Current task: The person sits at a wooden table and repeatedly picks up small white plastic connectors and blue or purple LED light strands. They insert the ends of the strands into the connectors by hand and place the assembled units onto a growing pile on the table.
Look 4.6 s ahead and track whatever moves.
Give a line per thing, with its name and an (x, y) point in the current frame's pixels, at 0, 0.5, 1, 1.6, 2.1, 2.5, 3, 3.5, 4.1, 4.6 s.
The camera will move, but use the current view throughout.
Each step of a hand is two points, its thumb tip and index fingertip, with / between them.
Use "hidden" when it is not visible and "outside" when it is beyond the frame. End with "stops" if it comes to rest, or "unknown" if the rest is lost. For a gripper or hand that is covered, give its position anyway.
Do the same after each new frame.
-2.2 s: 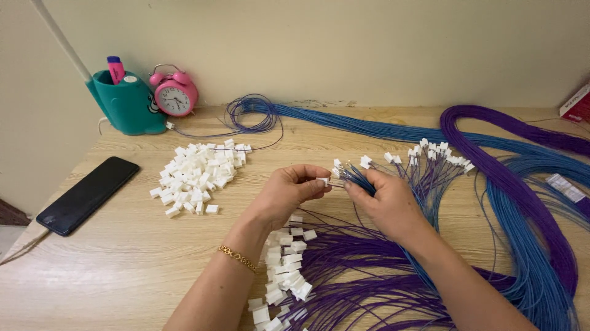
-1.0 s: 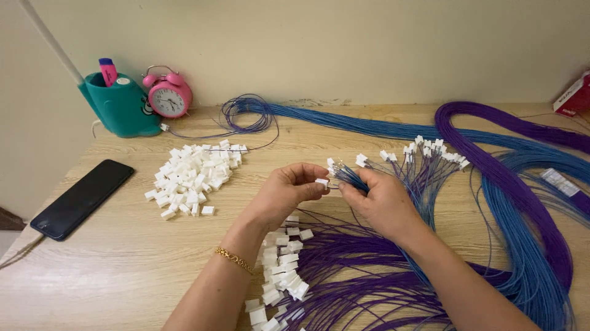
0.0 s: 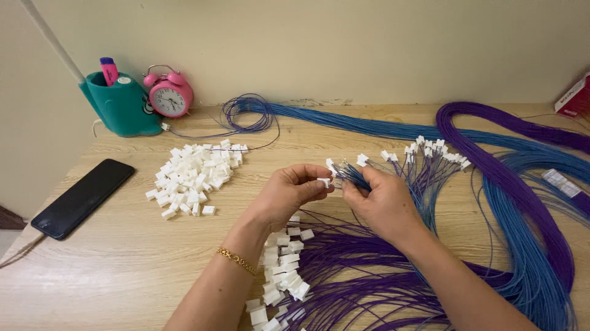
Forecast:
bundle of blue wires: (357, 178) (356, 180) (356, 179) (326, 194) (358, 174) (358, 172) (344, 178) (352, 177) (357, 180) (355, 181)
white connector with purple wire: hidden hidden hidden hidden (288, 203) (295, 191) (308, 178) (309, 179) (314, 179) (318, 180)
left hand: (324, 184)/(328, 172) (328, 187)/(330, 176) (333, 189)/(333, 178) (317, 188)/(318, 173) (291, 213)/(293, 201) (296, 200)/(298, 189) (327, 180)/(328, 173) (327, 178)/(328, 178) (315, 181)/(321, 174) (315, 180)/(320, 172)
right hand: (339, 185)/(358, 199) (342, 185)/(355, 191) (343, 185)/(352, 191) (321, 202)/(321, 208) (347, 184)/(345, 191) (351, 178)/(350, 190) (335, 177)/(339, 202) (340, 180)/(341, 192) (341, 182)/(344, 183) (338, 190)/(345, 192)

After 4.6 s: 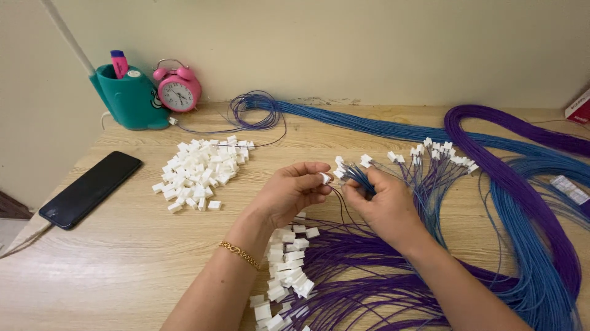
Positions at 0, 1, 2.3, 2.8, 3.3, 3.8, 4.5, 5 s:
bundle of blue wires: (362, 181) (358, 180) (344, 183) (349, 176) (358, 176) (359, 173) (352, 173) (353, 174)
white connector with purple wire: (325, 178) (333, 182) (328, 180) (337, 175) hidden hidden hidden hidden
left hand: (322, 179)/(327, 171) (329, 182)/(331, 175) (322, 172)/(318, 169) (331, 176)/(333, 169) (336, 177)/(336, 175) (331, 171)/(334, 170) (339, 178)/(339, 180) (337, 179)/(338, 184)
right hand: (346, 190)/(352, 191) (346, 188)/(355, 190) (337, 191)/(332, 197) (340, 182)/(338, 198) (344, 181)/(344, 184) (348, 174)/(348, 185) (344, 181)/(345, 183) (340, 185)/(343, 189)

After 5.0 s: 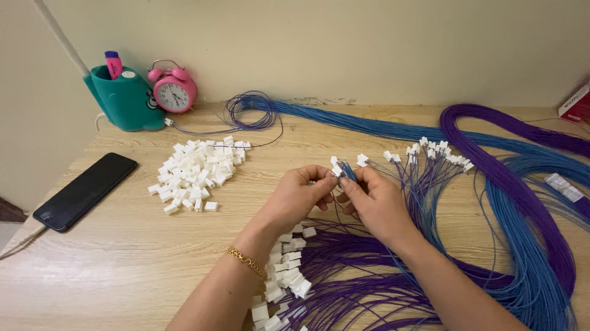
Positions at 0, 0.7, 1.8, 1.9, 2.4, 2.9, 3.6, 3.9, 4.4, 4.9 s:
bundle of blue wires: (349, 173) (359, 175) (365, 176) (365, 176) (364, 176) (362, 176) (356, 178) (355, 179) (354, 169) (350, 174)
white connector with purple wire: hidden hidden (322, 174) (322, 174) (325, 176) (325, 176) (330, 180) (332, 181) (331, 171) (329, 171)
left hand: (333, 178)/(335, 183) (331, 179)/(333, 178) (319, 171)/(323, 163) (319, 172)/(323, 163) (324, 176)/(325, 166) (323, 176)/(325, 167) (328, 181)/(329, 173) (331, 183)/(332, 173) (326, 175)/(322, 153) (331, 173)/(331, 170)
right hand: (336, 184)/(340, 188) (348, 178)/(349, 186) (346, 181)/(348, 181) (347, 182)/(350, 182) (348, 183)/(350, 184) (347, 182)/(351, 185) (343, 184)/(347, 189) (341, 183)/(347, 188) (348, 174)/(351, 190) (344, 182)/(344, 188)

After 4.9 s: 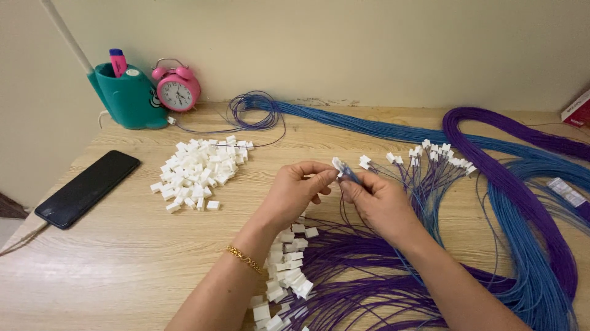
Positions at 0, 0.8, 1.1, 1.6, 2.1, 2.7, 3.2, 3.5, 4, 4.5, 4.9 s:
bundle of blue wires: (352, 176) (351, 181) (351, 180) (355, 177) (365, 175) (357, 177) (355, 176) (355, 177) (352, 181) (328, 189) (351, 175)
white connector with purple wire: hidden (300, 213) (300, 214) (309, 189) (319, 164) (317, 171) (322, 174) (324, 174) (330, 181) hidden hidden
left hand: (333, 174)/(333, 171) (296, 211)/(293, 206) (301, 217)/(298, 211) (307, 184)/(312, 175) (314, 161)/(318, 148) (319, 175)/(323, 163) (320, 175)/(326, 166) (321, 175)/(328, 166) (333, 182)/(337, 172) (320, 182)/(318, 167) (320, 214)/(315, 204)
right hand: (346, 183)/(346, 189) (341, 189)/(344, 193) (341, 190)/(344, 193) (343, 177)/(346, 182) (350, 177)/(351, 179) (340, 177)/(342, 177) (341, 181)/(345, 179) (341, 182)/(347, 180) (337, 185)/(345, 184) (324, 197)/(320, 192) (349, 183)/(345, 187)

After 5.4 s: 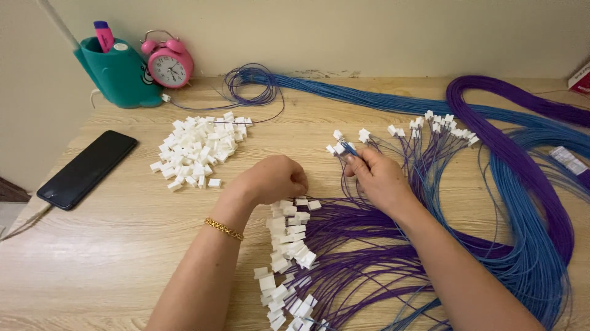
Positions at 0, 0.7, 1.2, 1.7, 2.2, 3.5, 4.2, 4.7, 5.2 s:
bundle of blue wires: (351, 152) (349, 151) (350, 150) (346, 147) (344, 156) (362, 146) (366, 155) stops
left hand: (305, 191)/(305, 189) (308, 201)/(305, 191) (311, 198)/(306, 191) (315, 161)/(319, 157) (328, 156)/(330, 155) (323, 148)/(331, 145) (324, 153)/(329, 140) (325, 156)/(329, 142) (330, 158)/(333, 143)
right hand: (351, 157)/(348, 161) (348, 158)/(348, 161) (349, 159)/(348, 161) (348, 156)/(347, 160) (342, 165)/(343, 166) (347, 157)/(352, 159) (351, 160)/(354, 160) stops

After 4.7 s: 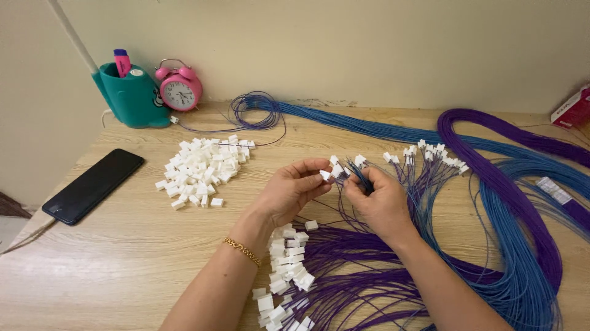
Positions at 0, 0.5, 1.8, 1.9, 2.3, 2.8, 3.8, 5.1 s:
bundle of blue wires: (363, 180) (360, 180) (355, 175) (355, 176) (366, 174) (361, 166) (342, 181) (362, 177)
white connector with purple wire: hidden hidden hidden hidden (307, 194) (312, 186) hidden (324, 179)
left hand: (324, 179)/(328, 166) (328, 181)/(332, 166) (329, 177)/(333, 168) (332, 178)/(335, 171) (313, 182)/(314, 169) (309, 193)/(313, 184) (333, 179)/(333, 176) (320, 179)/(326, 171)
right hand: (348, 185)/(351, 185) (347, 185)/(350, 185) (344, 183)/(350, 182) (341, 183)/(348, 181) (358, 174)/(358, 177) (352, 175)/(348, 173) (337, 187)/(336, 192) (347, 183)/(351, 183)

